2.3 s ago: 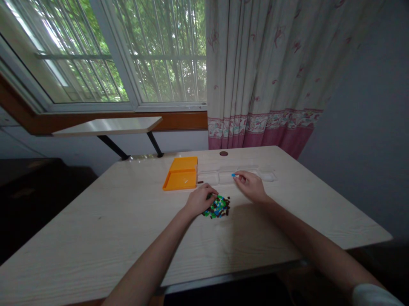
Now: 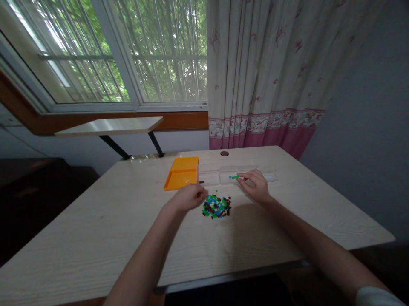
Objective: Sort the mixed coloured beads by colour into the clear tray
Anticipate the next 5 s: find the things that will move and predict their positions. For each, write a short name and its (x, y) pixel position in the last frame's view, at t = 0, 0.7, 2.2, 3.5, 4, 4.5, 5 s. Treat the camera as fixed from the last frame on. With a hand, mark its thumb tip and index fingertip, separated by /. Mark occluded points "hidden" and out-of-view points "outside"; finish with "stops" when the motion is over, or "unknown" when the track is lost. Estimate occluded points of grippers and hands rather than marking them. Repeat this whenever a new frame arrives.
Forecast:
green tube bead: (235, 177) (248, 174) (251, 177) stops
left hand: (202, 197)/(205, 200) (201, 199)/(205, 202) (213, 197)/(217, 196) (216, 202)/(219, 199) (219, 202)/(218, 201) (218, 197)/(217, 199) (219, 198)/(219, 196)
right hand: (239, 180)/(237, 176) (253, 174)/(252, 174) (225, 208)/(223, 207) (223, 202)/(221, 202) (221, 198)/(221, 199) (222, 196)/(221, 196) (225, 194)/(224, 194)

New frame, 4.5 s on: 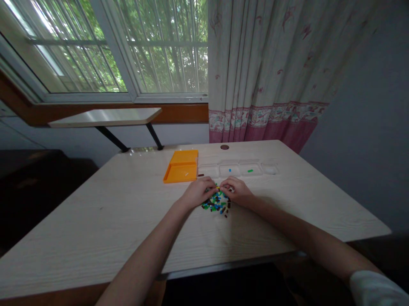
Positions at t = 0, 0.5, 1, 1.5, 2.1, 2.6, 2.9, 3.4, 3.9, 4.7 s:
yellow bead: (219, 187) (220, 186) (240, 169) (270, 167) hidden hidden hidden hidden hidden hidden
left hand: (218, 190)/(216, 192) (219, 191)/(218, 189) (215, 187)/(214, 187) (214, 186)/(213, 186) (215, 186)/(214, 187) (215, 186)/(214, 187) (214, 186)/(213, 187) (211, 185)/(211, 186) (212, 185)/(211, 186) (204, 187)/(206, 187)
right hand: (221, 189)/(220, 189) (224, 187)/(223, 186) (243, 171)/(241, 169) (271, 166)/(271, 167) (279, 166)/(279, 166) (280, 167)/(279, 167) (280, 168)/(278, 167) (276, 158)/(276, 156) (278, 163)/(280, 164) (267, 159)/(265, 158)

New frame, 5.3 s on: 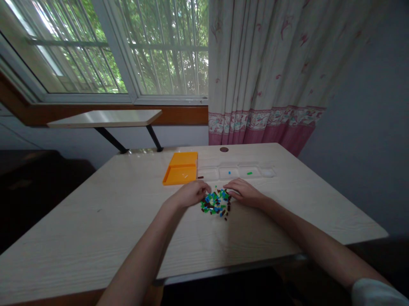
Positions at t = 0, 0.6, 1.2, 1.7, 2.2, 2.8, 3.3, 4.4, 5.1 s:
green bead: hidden hidden (222, 191) (223, 187) (239, 175) (240, 172) (249, 174) stops
left hand: (203, 194)/(210, 194) (202, 194)/(209, 194) (219, 190)/(221, 190) (216, 188)/(217, 186) (210, 190)/(218, 185) (209, 189)/(212, 189) (208, 189)/(214, 189) (219, 194)/(222, 192) (225, 191)/(226, 190)
right hand: (229, 194)/(223, 188) (229, 194)/(223, 189) (225, 195)/(223, 191) (227, 190)/(226, 188) (242, 178)/(240, 174) (244, 175)/(241, 172) (251, 173)/(249, 171) (227, 193)/(226, 194) (227, 188)/(227, 188)

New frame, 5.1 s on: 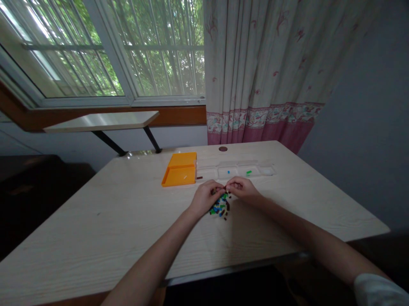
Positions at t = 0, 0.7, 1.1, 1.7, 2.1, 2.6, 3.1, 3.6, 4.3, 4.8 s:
dark brown tube bead: (225, 187) (221, 182) (210, 173) (197, 170) (199, 174) (202, 178) stops
white bead: hidden hidden hidden hidden hidden (224, 188) (224, 188) (214, 177) (211, 174) (183, 169)
left hand: (224, 191)/(225, 189) (219, 185)/(222, 183) (208, 177)/(210, 174) (197, 172)/(198, 170) (206, 179)/(208, 178) (221, 192)/(222, 190) (222, 193)/(223, 191) (212, 181)/(212, 178) (209, 179)/(210, 175) (183, 171)/(182, 171)
right hand: (226, 187)/(226, 188) (228, 186)/(227, 188) (230, 193)/(227, 191) (230, 193)/(228, 192) (230, 192)/(228, 191) (228, 190)/(226, 189) (225, 192)/(225, 190) (231, 190)/(228, 189) (228, 199)/(223, 199) (229, 199)/(224, 198)

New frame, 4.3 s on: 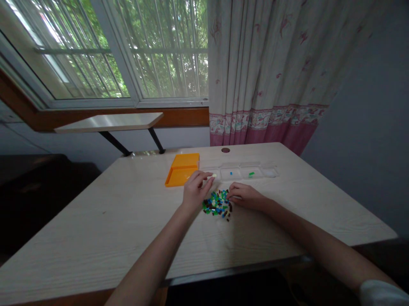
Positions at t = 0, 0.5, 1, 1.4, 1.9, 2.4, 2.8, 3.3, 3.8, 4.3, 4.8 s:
white bead: (214, 175) (186, 170) stops
green bead: hidden hidden hidden (226, 193) (225, 193) (226, 192) (239, 176) (242, 174) (252, 171) (252, 176) (252, 176)
left hand: (212, 180)/(213, 175) (186, 171)/(185, 171) (212, 186)/(214, 186) (224, 196)/(224, 194) (224, 196)/(224, 195) (224, 195)/(224, 193) (206, 185)/(208, 186) (212, 193)/(216, 192) (211, 193)/(212, 194) (213, 193)/(215, 194) (219, 194)/(219, 195)
right hand: (231, 200)/(226, 200) (231, 200)/(226, 199) (231, 196)/(228, 194) (230, 196)/(227, 193) (229, 196)/(226, 191) (228, 195)/(227, 192) (241, 180)/(240, 177) (244, 177)/(242, 174) (255, 171)/(254, 170) (231, 196)/(226, 195) (228, 197)/(226, 196)

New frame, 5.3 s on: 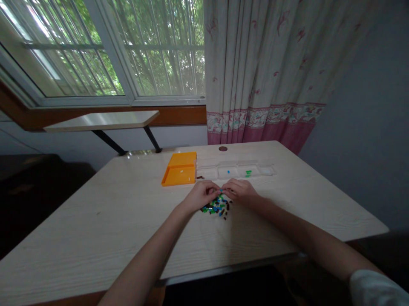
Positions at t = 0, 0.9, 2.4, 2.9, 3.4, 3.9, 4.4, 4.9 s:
blue bead: (221, 190) (231, 168) (231, 174) stops
dark brown tube bead: hidden hidden hidden (212, 194) (210, 186) (203, 177) (195, 173) (196, 174)
left hand: (221, 192)/(220, 193) (202, 189)/(203, 191) (199, 199)/(204, 200) (208, 196)/(211, 196) (209, 188)/(208, 187) (202, 181)/(202, 179) (194, 175)/(193, 174) (198, 176)/(198, 174)
right hand: (224, 192)/(223, 190) (235, 171)/(233, 169) (225, 187)/(223, 186) (215, 197)/(213, 193) (219, 190)/(216, 188) (222, 195)/(217, 194) (223, 193)/(219, 192) (223, 191)/(219, 189)

